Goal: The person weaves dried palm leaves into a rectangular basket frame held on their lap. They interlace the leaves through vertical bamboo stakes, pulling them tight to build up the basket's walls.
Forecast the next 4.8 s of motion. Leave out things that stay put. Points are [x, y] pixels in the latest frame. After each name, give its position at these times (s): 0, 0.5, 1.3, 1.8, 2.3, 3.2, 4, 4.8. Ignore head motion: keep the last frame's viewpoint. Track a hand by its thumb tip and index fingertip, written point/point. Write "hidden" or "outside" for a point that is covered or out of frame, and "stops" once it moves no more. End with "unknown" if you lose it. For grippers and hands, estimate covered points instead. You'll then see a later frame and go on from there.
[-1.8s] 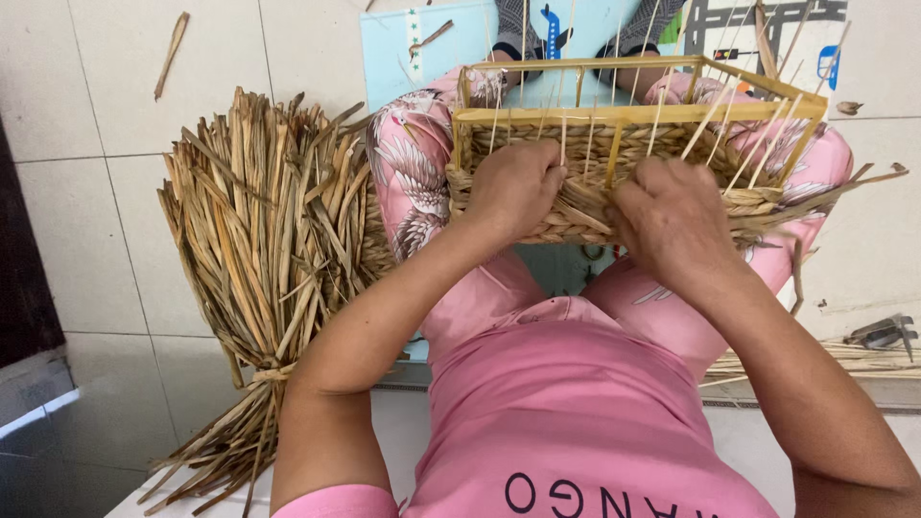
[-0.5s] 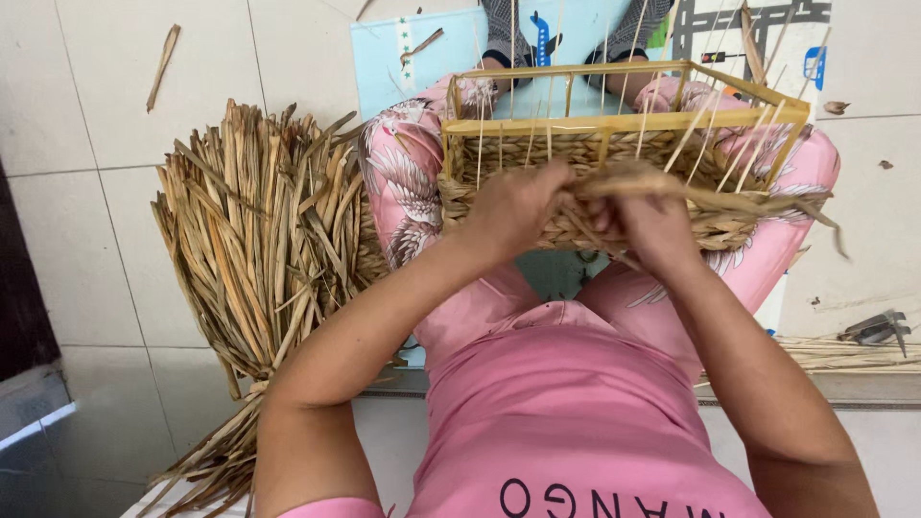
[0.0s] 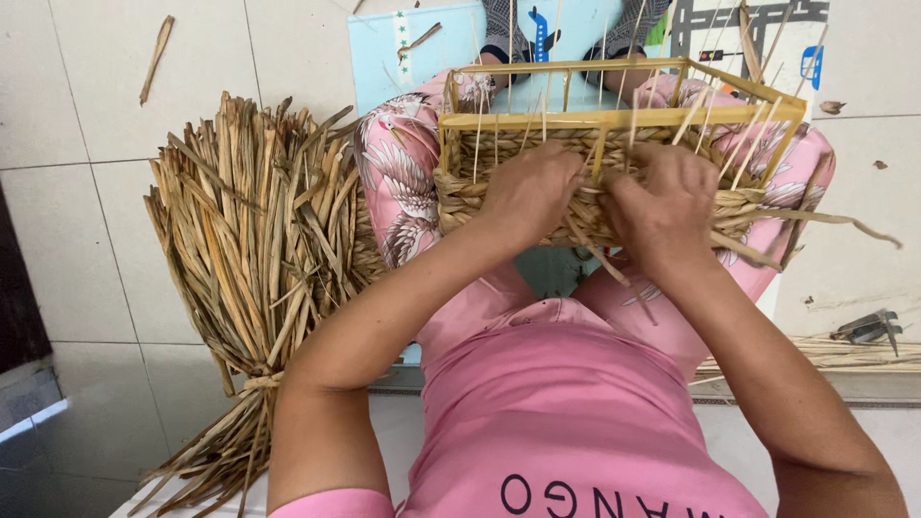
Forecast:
left hand: [578, 180]/[569, 180] [582, 177]/[571, 181] [600, 188]/[584, 181] [603, 177]/[597, 162] [584, 169]/[584, 164] [574, 176]/[573, 135] [307, 188]/[307, 182] [307, 199]/[289, 207]
right hand: [604, 193]/[610, 181] [762, 252]/[793, 231] [685, 170]/[722, 118] [599, 234]/[601, 219] [616, 143]/[629, 136] [639, 206]/[652, 184] [738, 200]/[743, 200] [808, 185]/[797, 181]

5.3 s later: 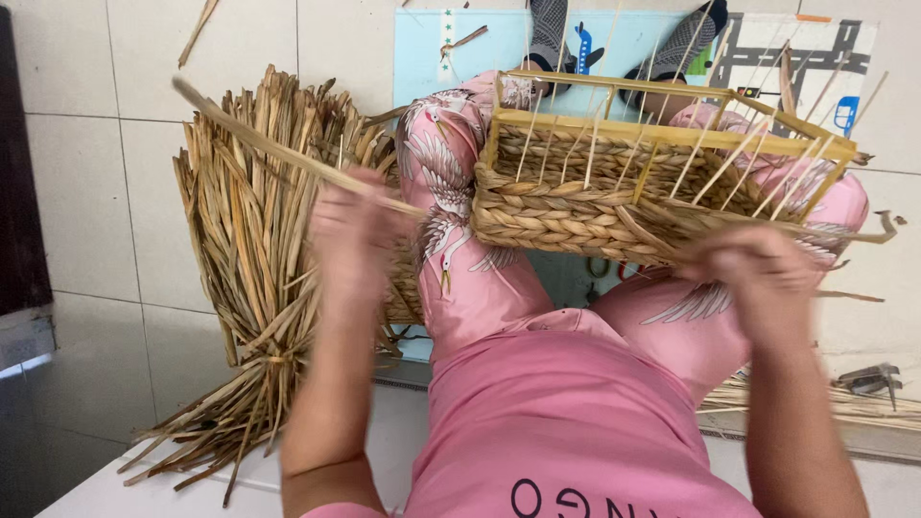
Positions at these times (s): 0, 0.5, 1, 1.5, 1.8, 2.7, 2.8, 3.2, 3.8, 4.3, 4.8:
long dried palm leaf strip: [299, 158] [602, 222] [727, 252] [793, 301] [774, 231] [764, 236] [761, 236] [761, 237] [748, 232] [780, 152] [806, 184]
left hand: [378, 189]/[374, 177] [503, 210]/[502, 195] [536, 206]/[538, 198] [649, 256]/[649, 253] [622, 197]/[629, 192] [602, 200]/[610, 187] [599, 199]/[609, 189] [608, 217]/[607, 210] [639, 199]/[650, 198] [641, 206]/[648, 194] [647, 218]/[657, 204]
right hand: [717, 250]/[711, 253] [763, 276]/[754, 271] [870, 304]/[875, 290] [679, 281]/[692, 252] [669, 231]/[666, 216] [660, 239]/[632, 199] [660, 236]/[628, 197] [650, 223]/[654, 212] [665, 244]/[687, 239] [668, 233]/[670, 212] [675, 252]/[662, 244]

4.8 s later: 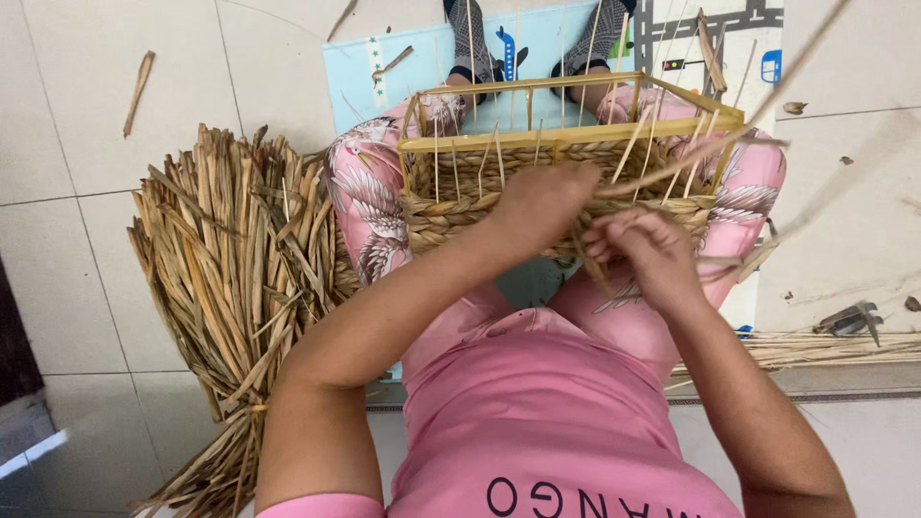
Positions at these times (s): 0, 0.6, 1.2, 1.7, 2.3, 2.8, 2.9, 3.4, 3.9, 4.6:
rectangular woven basket with yellow frame: [561, 167] [560, 169] [557, 166] [560, 169] [564, 166] [547, 186] [555, 187] [557, 179] stops
left hand: [581, 202]/[588, 186] [584, 184]/[590, 172] [603, 190]/[600, 185] [603, 197]/[601, 190] [603, 200]/[605, 203] [585, 207]/[582, 212] [589, 213]/[587, 215] [613, 205]/[617, 203] [619, 211]/[620, 205] [618, 202]/[627, 192]
right hand: [614, 229]/[601, 223] [642, 215]/[651, 197] [638, 216]/[636, 207] [658, 189]/[629, 204] [646, 216]/[663, 204] [666, 244]/[681, 241] [674, 247]/[691, 243] [649, 259]/[681, 231] [684, 237]/[666, 211] [691, 310]/[743, 186]

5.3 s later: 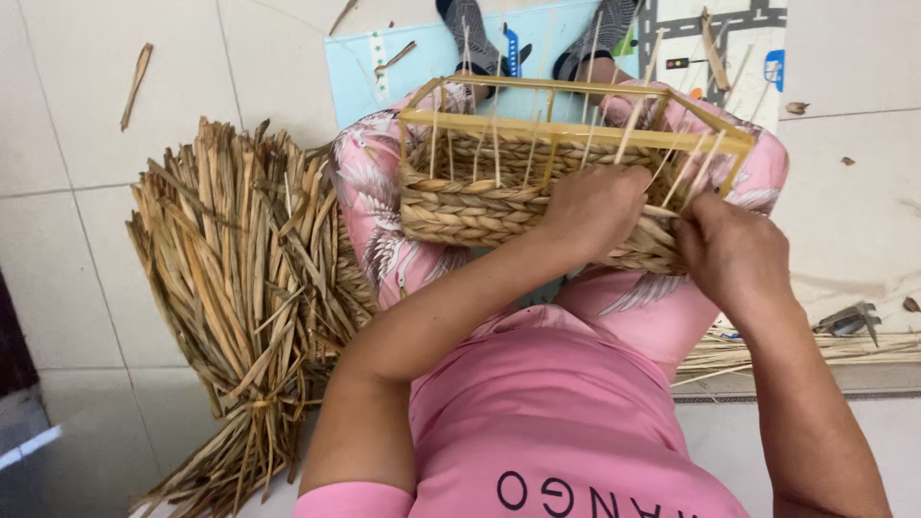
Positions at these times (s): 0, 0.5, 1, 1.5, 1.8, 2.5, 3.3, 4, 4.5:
long dried palm leaf strip: hidden hidden [256, 207] [530, 179] [427, 182] [589, 221] [705, 236] [726, 225] [727, 224]
left hand: [644, 196]/[637, 196] [298, 162]/[298, 154] [261, 236]/[263, 235] [489, 304]/[486, 291] [496, 280]/[484, 252] [429, 199]/[431, 186] [643, 231]/[645, 223] [624, 223]/[623, 224] [646, 204]/[652, 196]
right hand: [681, 223]/[695, 224] [684, 221]/[701, 224] [571, 229]/[578, 211] [474, 251]/[463, 258] [510, 278]/[513, 265] [720, 256]/[713, 238] [671, 248]/[678, 235] [633, 210]/[646, 206] [658, 250]/[679, 228]

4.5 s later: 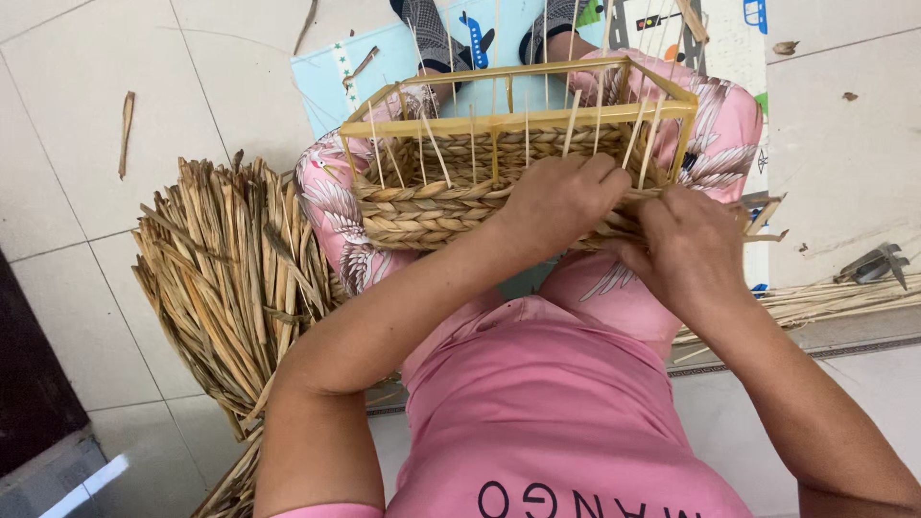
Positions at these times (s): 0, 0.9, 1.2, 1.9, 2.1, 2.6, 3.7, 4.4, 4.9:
long dried palm leaf strip: [684, 206] [707, 140] [693, 100] hidden hidden hidden hidden hidden hidden
left hand: [601, 194]/[605, 185] [616, 184]/[609, 177] [592, 190]/[593, 179] [609, 199]/[616, 187] [604, 188]/[604, 179] [611, 190]/[611, 187] [633, 194]/[629, 185] [638, 184]/[656, 153] [646, 181]/[654, 151]
right hand: [618, 241]/[635, 217] [610, 235]/[605, 224] [605, 218]/[620, 215] [633, 196]/[621, 165] [667, 163]/[659, 194] [651, 206]/[654, 176] [649, 209]/[654, 191] [706, 198]/[694, 196] [662, 211]/[683, 208]

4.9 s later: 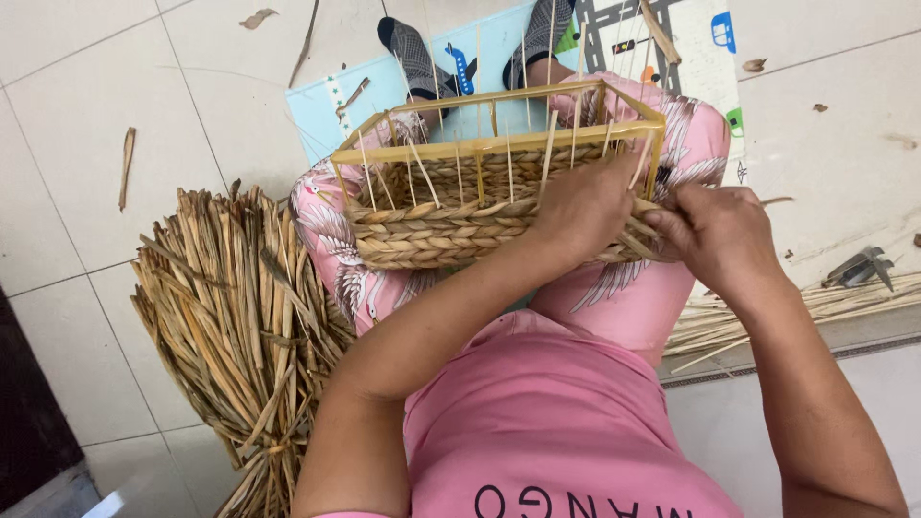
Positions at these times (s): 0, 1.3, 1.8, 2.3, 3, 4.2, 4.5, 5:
rectangular woven basket with yellow frame: [498, 177] [491, 180] [499, 180] [500, 171] [507, 170] [560, 153] [500, 185] [509, 169]
left hand: [630, 190]/[636, 161] [632, 201]/[635, 176] [632, 190]/[637, 186] [634, 185]/[638, 177] [678, 182]/[688, 173] [484, 201]/[491, 194] [408, 244]/[402, 224] [428, 224]/[432, 211]
right hand: [648, 217]/[667, 214] [658, 192]/[652, 190] [661, 155]/[659, 141] [681, 189]/[685, 186] outside/[854, 220] [698, 129]/[689, 118] [593, 223]/[601, 191] [546, 344]/[552, 317]

